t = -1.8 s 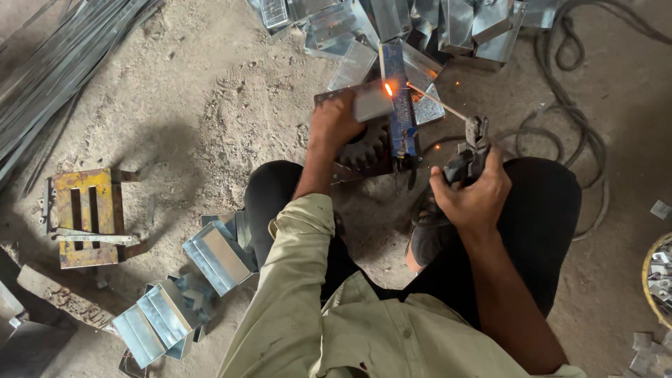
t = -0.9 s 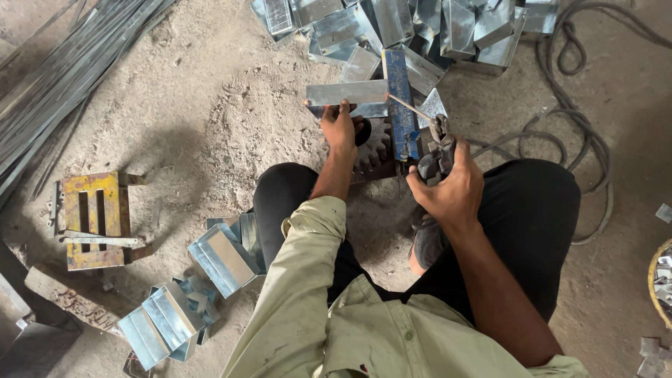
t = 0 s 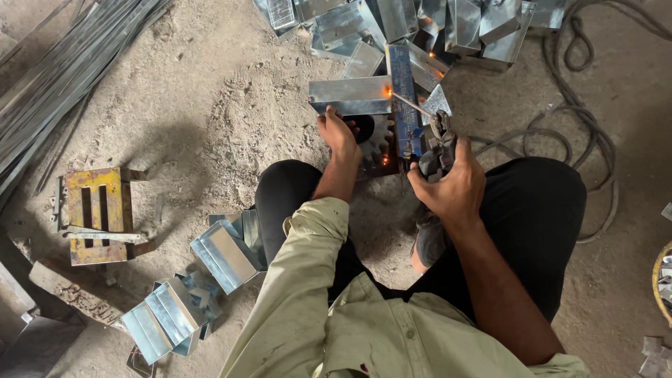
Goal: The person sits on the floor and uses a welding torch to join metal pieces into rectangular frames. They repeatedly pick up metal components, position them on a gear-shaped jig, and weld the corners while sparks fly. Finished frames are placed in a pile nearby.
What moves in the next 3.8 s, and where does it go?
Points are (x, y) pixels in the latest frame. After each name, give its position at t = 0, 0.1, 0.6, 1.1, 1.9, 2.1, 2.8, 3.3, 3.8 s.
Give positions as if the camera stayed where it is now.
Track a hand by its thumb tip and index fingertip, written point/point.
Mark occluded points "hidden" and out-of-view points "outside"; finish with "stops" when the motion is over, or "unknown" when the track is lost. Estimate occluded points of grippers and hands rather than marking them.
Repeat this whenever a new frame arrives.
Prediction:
welding electrode holder with rod: (440, 148) (440, 149) (439, 146) (463, 143) (464, 155) (456, 152) stops
rectangular sheet-metal frame: (226, 256) (226, 256) (226, 256) (226, 256) (226, 256) (220, 258) (230, 132) (359, 118) (364, 117)
left hand: (329, 107)/(334, 114) (329, 108)/(333, 112) (328, 110)/(333, 111) (338, 102)/(337, 102) (260, 114)/(253, 96) (243, 224)/(216, 228) (233, 161)/(224, 141) (355, 98)/(349, 105) (345, 100)/(335, 80)
right hand: (412, 166)/(445, 142) (411, 165)/(444, 141) (416, 163)/(437, 146) (430, 154)/(460, 145) (432, 168)/(468, 148) (427, 170)/(458, 155) (427, 168)/(464, 153) (425, 170)/(463, 145) (427, 167)/(453, 149)

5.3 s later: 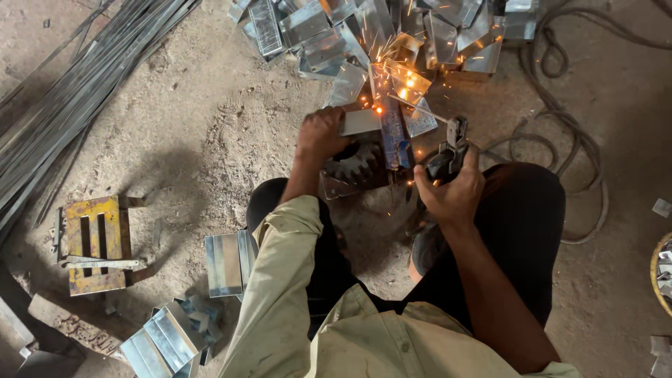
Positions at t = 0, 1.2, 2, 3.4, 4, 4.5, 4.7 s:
welding electrode holder with rod: (449, 153) (424, 160) (438, 155) (436, 157) (434, 154) (436, 151) (448, 150)
rectangular sheet-metal frame: (344, 124) (336, 110) (337, 109) (341, 125) (344, 122) stops
left hand: (356, 138)/(342, 114) (320, 107)/(326, 114) (310, 108)/(321, 114) (349, 112)/(353, 105) (332, 101)/(331, 91) (327, 96)/(320, 81) (301, 91)/(294, 78)
right hand: (418, 166)/(451, 151) (399, 176)/(429, 145) (410, 166)/(439, 155) (407, 171)/(438, 145) (408, 169)/(429, 151) (413, 167)/(433, 145) (416, 162)/(445, 147)

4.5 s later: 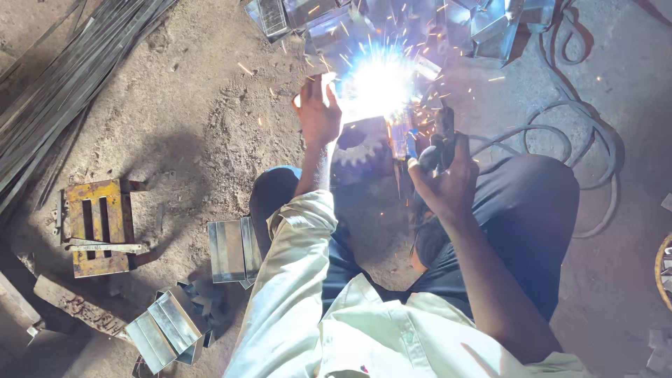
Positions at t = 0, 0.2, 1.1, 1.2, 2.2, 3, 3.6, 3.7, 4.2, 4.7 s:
rectangular sheet-metal frame: (346, 111) (348, 113) (337, 102) (339, 102) (341, 100) (295, 106) hidden hidden hidden hidden
rectangular sheet-metal frame: (252, 246) (252, 246) (252, 246) (252, 246) (252, 246) (252, 246) (252, 246) (252, 246) (223, 260) (213, 206)
left hand: (329, 87)/(322, 71) (302, 81)/(295, 68) (333, 95)/(329, 95) (335, 97)/(332, 97) (305, 107)/(311, 112) (297, 83)/(292, 81) (238, 198)/(229, 196) (235, 214)/(227, 216) (250, 232)/(238, 234) (246, 202)/(235, 193)
right hand: (416, 159)/(438, 136) (420, 155)/(450, 138) (412, 164)/(446, 135) (409, 167)/(441, 140) (409, 162)/(428, 145) (411, 161)/(444, 143) (411, 165)/(443, 140) (411, 163)/(440, 153) (419, 155)/(438, 136) (397, 151)/(432, 125)

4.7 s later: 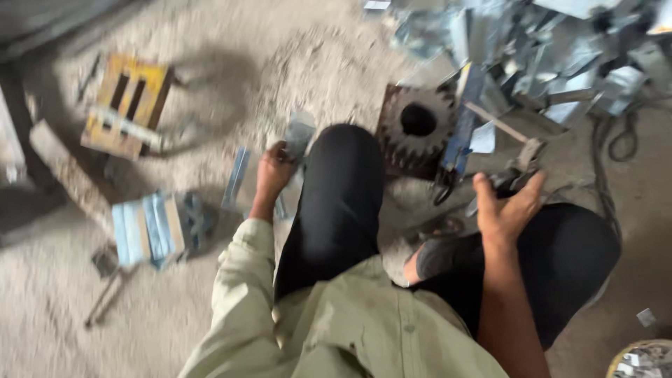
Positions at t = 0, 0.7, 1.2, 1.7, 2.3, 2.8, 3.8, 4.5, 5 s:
welding electrode holder with rod: (519, 173) (515, 173) (509, 170) (512, 173) (515, 173) (524, 174) (501, 168) (491, 163) (497, 163)
rectangular sheet-metal frame: (296, 141) (442, 100) (458, 108) (456, 110) (444, 111) (439, 110) (418, 95) stops
left hand: (291, 153)/(284, 140) (440, 87)/(429, 93) (418, 58)/(414, 65) (412, 61)/(410, 72) (408, 62)/(407, 67) (422, 61)/(407, 40) (418, 92)/(411, 88) (391, 87)/(393, 96) (377, 90)/(385, 96)
right hand: (476, 170)/(521, 161) (481, 174)/(525, 170) (476, 175)/(512, 169) (480, 174)/(524, 166) (485, 176)/(523, 167) (489, 173)/(529, 170) (469, 175)/(513, 160) (463, 170)/(505, 153) (466, 170)/(511, 150)

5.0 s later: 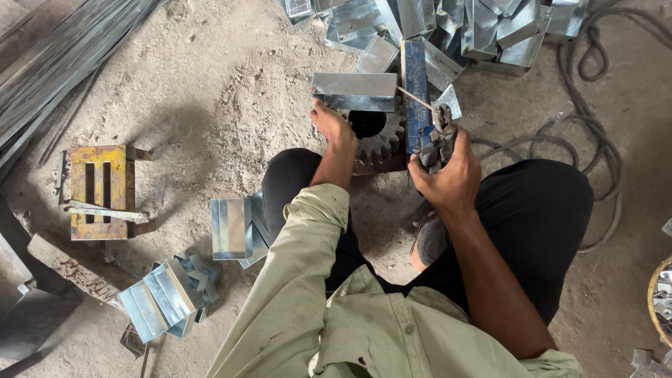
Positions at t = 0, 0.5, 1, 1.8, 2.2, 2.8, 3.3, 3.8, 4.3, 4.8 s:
welding electrode holder with rod: (439, 142) (442, 142) (440, 142) (454, 139) (463, 138) (455, 142) (453, 142) (458, 144) (466, 137) (464, 140)
rectangular sheet-metal frame: (355, 91) (356, 91) (358, 92) (356, 93) (364, 102) (359, 112) (369, 107) (369, 107) (369, 107) (362, 86)
left hand: (314, 99)/(327, 102) (316, 102)/(328, 105) (319, 97)/(327, 100) (346, 87)/(356, 97) (382, 120)/(367, 103) (374, 94)/(380, 84) (339, 77)/(344, 63) (310, 66)/(310, 50) (363, 85)/(343, 56) (365, 87)/(360, 87)
right hand: (413, 158)/(448, 126) (414, 155)/(448, 130) (418, 156)/(444, 132) (419, 155)/(470, 125) (428, 152)/(479, 125) (423, 157)/(468, 132) (422, 157)/(462, 133) (430, 151)/(466, 131) (433, 152)/(477, 127) (432, 155)/(476, 132)

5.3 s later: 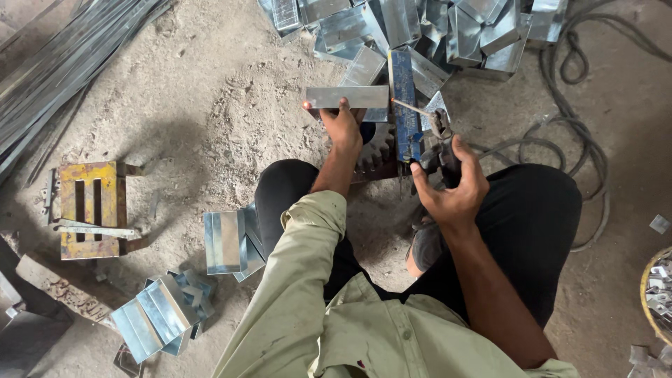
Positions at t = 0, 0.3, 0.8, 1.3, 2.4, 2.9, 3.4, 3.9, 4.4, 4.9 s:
welding electrode holder with rod: (444, 149) (438, 148) (434, 147) (430, 144) (461, 146) (460, 151) (441, 146) (443, 147) (453, 146) (443, 148)
rectangular sheet-metal frame: (346, 103) (350, 103) (351, 103) (347, 102) outside hidden hidden hidden hidden hidden
rectangular sheet-metal frame: (223, 243) (223, 243) (223, 243) (223, 243) (223, 243) (223, 243) (211, 229) (311, 102) (360, 105) (363, 114)
left hand: (343, 99)/(331, 95) (346, 99)/(338, 97) (317, 104)/(319, 119) (292, 107)/(298, 119) outside (223, 146)/(227, 143) (232, 225)/(224, 218) (330, 72)/(330, 75) (355, 94)/(349, 98) (339, 75)/(337, 77)
right hand: (414, 165)/(455, 137) (411, 164)/(450, 136) (410, 161)/(445, 137) (406, 160)/(440, 133) (432, 156)/(473, 134) (432, 161)/(469, 139) (415, 155)/(446, 137) (411, 158)/(454, 131) (418, 156)/(466, 134) (411, 160)/(456, 133)

